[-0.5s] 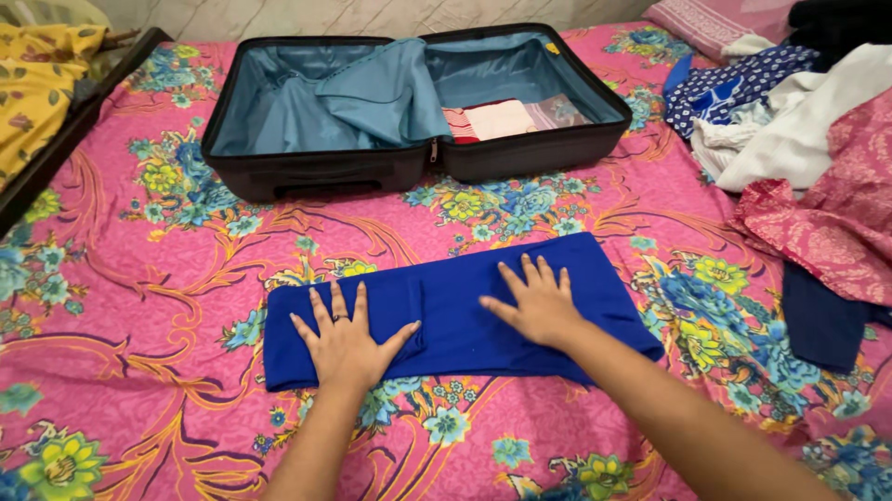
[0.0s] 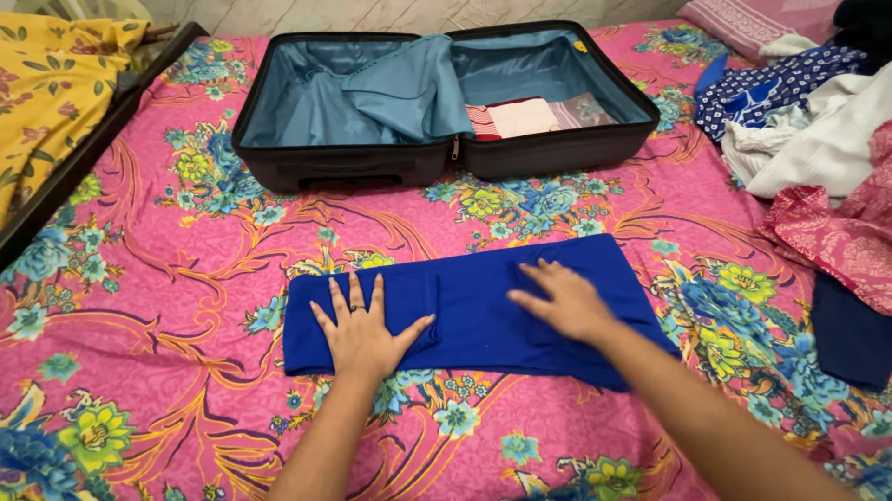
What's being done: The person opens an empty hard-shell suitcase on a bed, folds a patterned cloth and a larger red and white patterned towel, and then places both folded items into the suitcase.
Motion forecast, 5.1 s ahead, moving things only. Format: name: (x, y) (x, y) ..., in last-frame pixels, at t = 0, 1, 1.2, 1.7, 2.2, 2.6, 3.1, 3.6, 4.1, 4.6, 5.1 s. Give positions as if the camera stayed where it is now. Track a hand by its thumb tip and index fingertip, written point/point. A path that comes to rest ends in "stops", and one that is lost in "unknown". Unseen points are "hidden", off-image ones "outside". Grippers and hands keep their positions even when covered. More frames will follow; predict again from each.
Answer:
royal blue pants: (474, 312) (494, 311) (530, 309) (531, 307) (441, 314) (507, 313) (516, 316) (511, 326) (504, 319) (550, 218) (566, 306)
left hand: (429, 321)/(374, 274) (348, 294)/(323, 272) (430, 265)/(408, 237) (406, 291)/(395, 288) (336, 263)/(339, 245) (532, 272)/(525, 256) (548, 310)/(505, 257) (532, 331)/(472, 267) (505, 349)/(438, 278) (443, 315)/(418, 280) (459, 315)/(430, 282)
right hand: (519, 298)/(536, 259) (624, 276)/(650, 308) (623, 275)/(650, 307) (642, 265)/(649, 301) (650, 264)/(649, 299) (648, 264)/(647, 300) (646, 269)/(646, 305) (590, 276)/(583, 301) (542, 294)/(554, 295) (545, 206)/(534, 186) (563, 392)/(560, 374)

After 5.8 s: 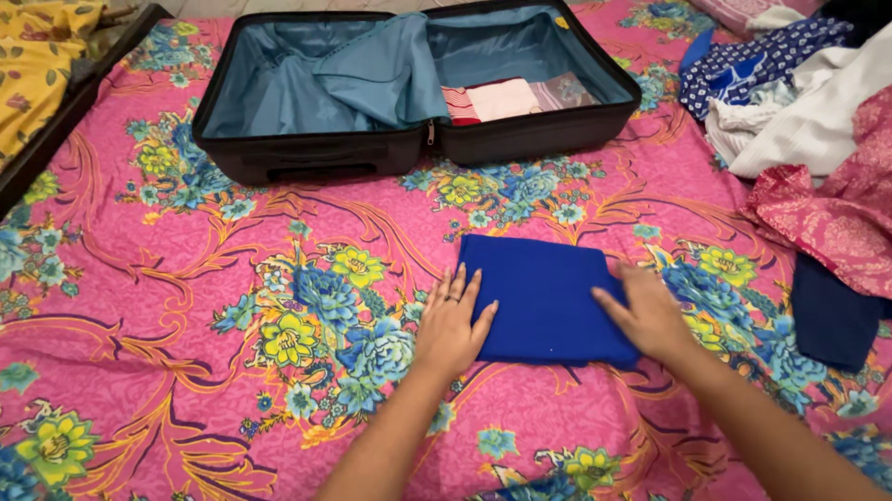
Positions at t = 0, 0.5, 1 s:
royal blue pants: (546, 302) (538, 301) (531, 264)
left hand: (494, 304)/(477, 268) (493, 307)/(474, 271) (478, 268)/(457, 238)
right hand: (596, 291)/(617, 263) (577, 291)/(599, 310) (564, 230)/(544, 244)

